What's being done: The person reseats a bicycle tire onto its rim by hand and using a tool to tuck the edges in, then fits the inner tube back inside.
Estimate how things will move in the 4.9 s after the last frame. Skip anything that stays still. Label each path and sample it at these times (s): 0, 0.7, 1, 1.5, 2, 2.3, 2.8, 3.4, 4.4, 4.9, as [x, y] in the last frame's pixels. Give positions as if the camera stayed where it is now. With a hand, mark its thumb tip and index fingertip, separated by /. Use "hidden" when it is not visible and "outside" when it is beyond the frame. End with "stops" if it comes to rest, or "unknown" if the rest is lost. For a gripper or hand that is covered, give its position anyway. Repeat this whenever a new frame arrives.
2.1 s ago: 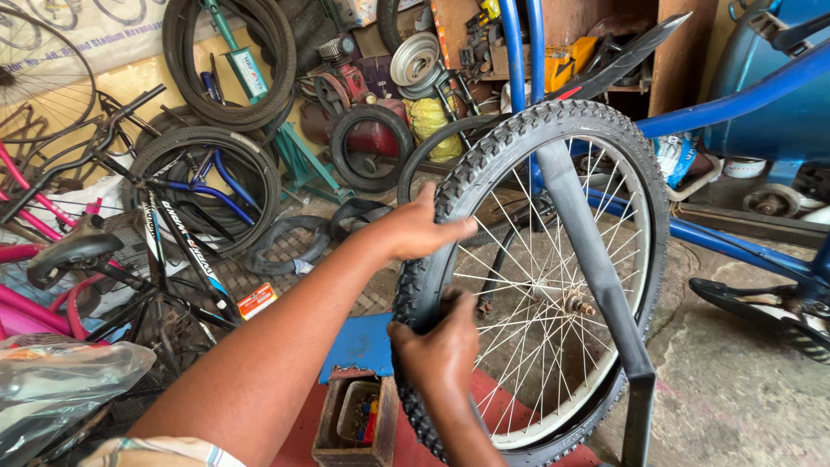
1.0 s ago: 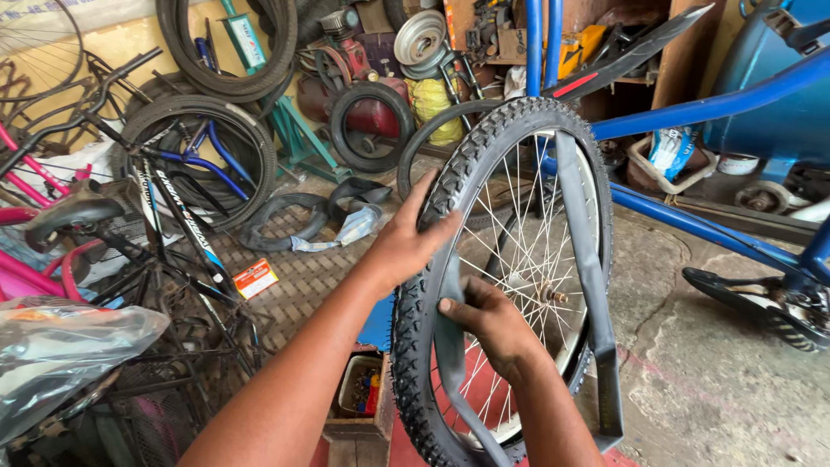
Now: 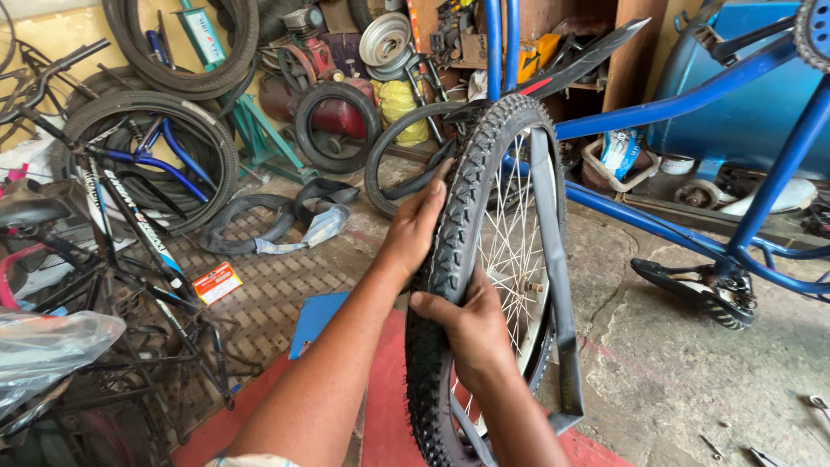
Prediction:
spoked bicycle wheel with knobby black tire: [490, 283] [492, 273] [485, 279] [449, 280] [437, 305] [442, 320] [521, 333] [525, 339] [549, 311] [546, 311]
flat dark grey inner tube: [555, 259] [559, 249] [556, 252] [532, 258] [507, 272] [508, 275] [611, 319] [617, 305] [628, 275] [618, 277]
left hand: [440, 185]/[451, 164] [440, 192]/[456, 166] [436, 195]/[452, 171] [401, 260]/[371, 220] [362, 296]/[347, 270] [345, 304]/[338, 290] [430, 284]/[428, 277] [478, 322]/[471, 322] [462, 381]/[479, 355] [446, 365]/[480, 349]
right hand: [415, 300]/[435, 266] [444, 255]/[456, 224] [437, 264]/[456, 243] [437, 287]/[453, 286] [467, 360]/[473, 366] [495, 357]/[502, 360] [556, 373]/[567, 367] [545, 382]/[560, 377] [546, 382]/[543, 379] [513, 437]/[534, 388]

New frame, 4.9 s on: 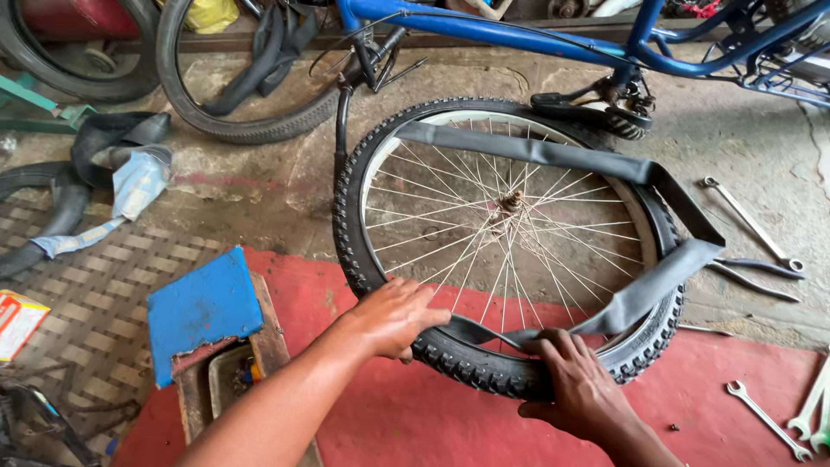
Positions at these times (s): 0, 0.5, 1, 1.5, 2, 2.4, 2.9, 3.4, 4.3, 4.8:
spoked bicycle wheel with knobby black tire: [508, 236] [509, 233] [560, 241] [533, 253] [526, 259] [508, 283] [515, 275] [506, 272] [512, 262] [521, 250]
flat dark grey inner tube: [590, 160] [597, 152] [639, 167] [628, 156] [622, 172] [602, 181] [639, 201] [625, 203] [651, 201] [658, 182]
left hand: [407, 357]/[443, 318] [408, 347]/[427, 328] [449, 343]/[478, 295] [427, 373]/[451, 344] [455, 405]/[466, 348] [455, 430]/[462, 425] [416, 395]/[425, 376] outside/[510, 431] [490, 445]/[510, 432] [534, 456]/[544, 407]
right hand: [523, 410]/[525, 339] [532, 407]/[529, 362] [609, 394]/[602, 313] [562, 418]/[555, 364] [636, 361]/[613, 308] [652, 391]/[621, 331] [678, 392]/[650, 342] [651, 367]/[626, 334] [678, 414]/[646, 368] [657, 441]/[615, 372]

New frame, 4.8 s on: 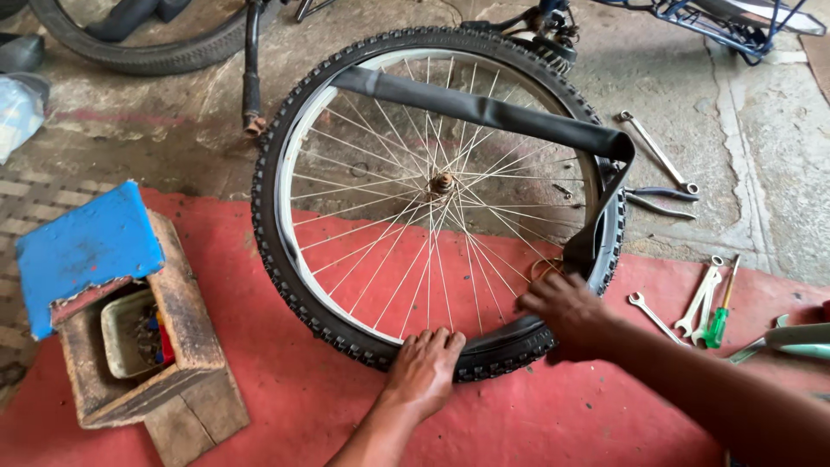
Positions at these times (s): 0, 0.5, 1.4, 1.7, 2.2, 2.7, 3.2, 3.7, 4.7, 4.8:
spoked bicycle wheel with knobby black tire: [438, 198] [438, 203] [421, 211] [428, 209] [429, 204] [422, 210] [421, 214] [436, 199] [438, 195] [433, 192]
flat dark grey inner tube: [558, 130] [547, 129] [535, 173] [527, 207] [554, 217] [549, 219] [546, 204] [545, 225] [558, 249] [556, 243]
scissors with brass-colored handles: [547, 270] [547, 270] [547, 270] [547, 270] [547, 270] [547, 270] [571, 328] [630, 302] stops
left hand: [448, 386]/[458, 343] [335, 325]/[351, 305] [278, 239]/[274, 219] [450, 366]/[437, 320] [412, 393]/[431, 355] [460, 386]/[456, 344] [483, 395]/[478, 342] [439, 374]/[446, 343] [323, 339]/[341, 325] [331, 340]/[348, 322]
right hand: [552, 362]/[520, 307] [539, 362]/[514, 340] [453, 392]/[452, 353] [501, 286]/[484, 270] [592, 222]/[593, 218] [583, 332]/[576, 289] [572, 347]/[568, 327] [547, 254]/[536, 229] [434, 321]/[430, 293] [440, 317]/[428, 304]

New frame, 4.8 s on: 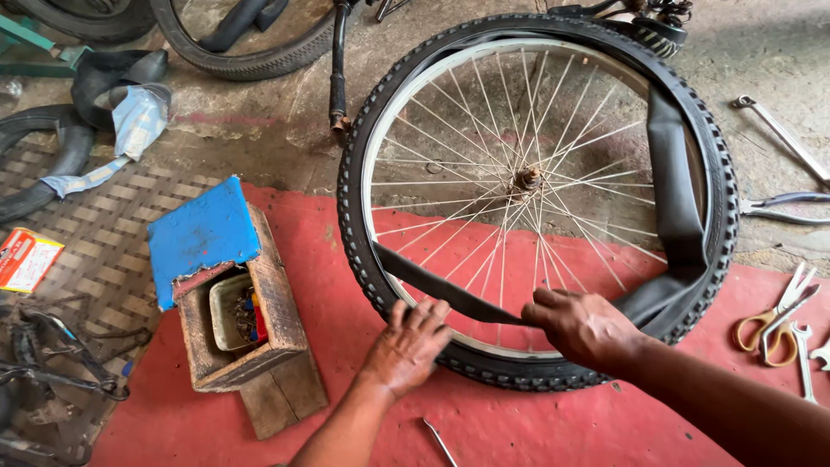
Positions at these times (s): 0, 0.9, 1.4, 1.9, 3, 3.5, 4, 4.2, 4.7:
spoked bicycle wheel with knobby black tire: [534, 198] [554, 222] [554, 210] [545, 207] [543, 229] [543, 229] [551, 234] [557, 237] [547, 206]
flat dark grey inner tube: [682, 259] [726, 247] [726, 217] [712, 206] [706, 183] [706, 183] [659, 117] [602, 90] [503, 63]
left hand: [428, 347]/[444, 331] [428, 358]/[449, 344] [390, 302]/[410, 289] [399, 313]/[411, 298] [470, 366]/[460, 358] [496, 371]/[481, 347] [459, 360]/[437, 310] [448, 380]/[455, 354] [448, 372]/[426, 329]
right hand: [546, 335]/[532, 319] [581, 367]/[551, 317] [598, 339]/[582, 332] [589, 348]/[560, 326] [600, 359]/[580, 345] [612, 342]/[592, 326] [645, 291]/[626, 270] [661, 289]/[644, 266] [500, 373]/[499, 363]

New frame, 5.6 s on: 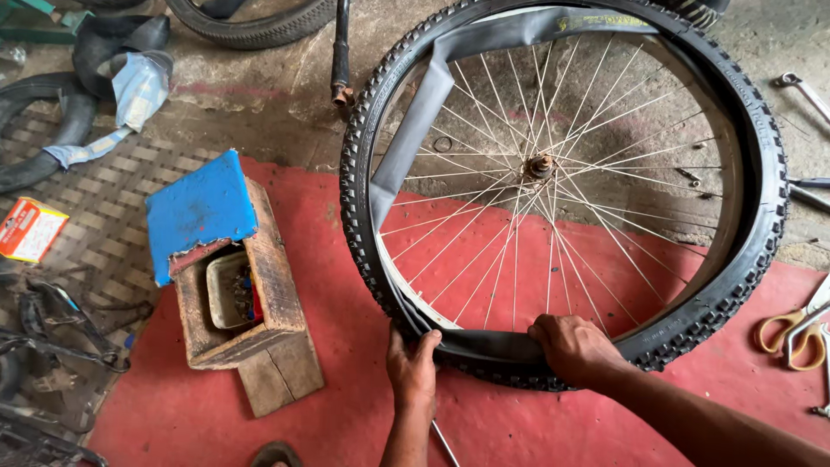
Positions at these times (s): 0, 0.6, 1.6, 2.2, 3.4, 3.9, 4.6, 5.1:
spoked bicycle wheel with knobby black tire: [555, 184] [552, 180] [546, 191] [540, 197] [542, 185] [542, 187] [568, 186] [536, 187]
flat dark grey inner tube: [480, 36] [467, 43] [490, 42] [501, 49] [506, 43] [497, 51] [421, 171] [396, 193]
left hand: [436, 334]/[411, 306] [439, 334]/[415, 312] [437, 329]/[410, 313] [439, 330]/[409, 311] [499, 386]/[495, 339] [509, 385]/[511, 373] [517, 397]/[517, 348] [526, 368]/[532, 350]
right hand: [536, 342]/[537, 333] [539, 280]/[548, 278] [666, 236]/[675, 240] [637, 279]/[631, 253] [629, 392]/[599, 326] [649, 373]/[623, 350] [625, 347]/[622, 321] [643, 370]/[621, 363]

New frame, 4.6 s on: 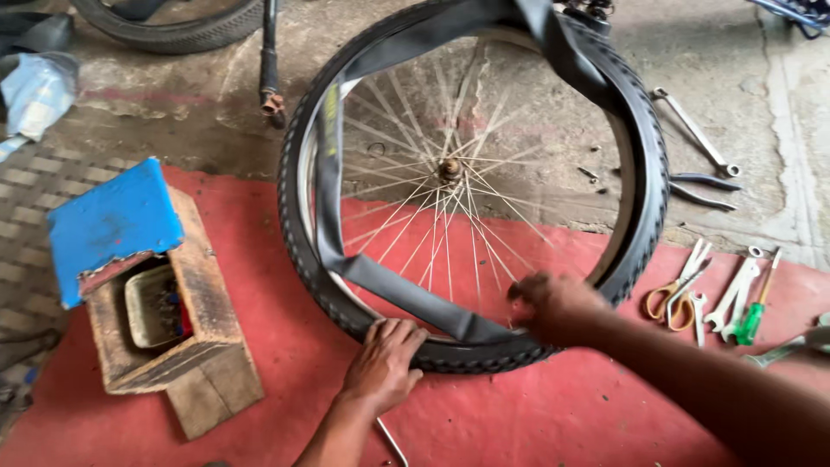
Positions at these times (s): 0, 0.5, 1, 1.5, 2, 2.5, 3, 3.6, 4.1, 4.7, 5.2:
spoked bicycle wheel with knobby black tire: [467, 182] [439, 182] [436, 183] [441, 188] [437, 181] [433, 183] [431, 191] [455, 182] [450, 186] [447, 191] [449, 218]
flat dark grey inner tube: [329, 169] [307, 190] [312, 196] [318, 195] [314, 185] [315, 203] [307, 201] [303, 151] [298, 161] [303, 159] [296, 203]
left hand: [426, 377]/[425, 332] [433, 350]/[438, 333] [433, 357]/[438, 354] [441, 360]/[446, 338] [426, 358]/[432, 352] [465, 364]/[447, 314] [441, 366]/[452, 355] [431, 378]/[430, 308] [437, 375]/[431, 325] [448, 375]/[444, 356] [337, 244]/[297, 237]
right hand: [517, 322]/[516, 300] [533, 341]/[515, 337] [568, 331]/[546, 301] [465, 337]/[467, 313] [450, 323]/[446, 322] [553, 356]/[530, 310] [536, 352]/[524, 337] [591, 283]/[567, 264] [530, 367]/[510, 315] [550, 368]/[521, 334] [508, 351]/[493, 323]

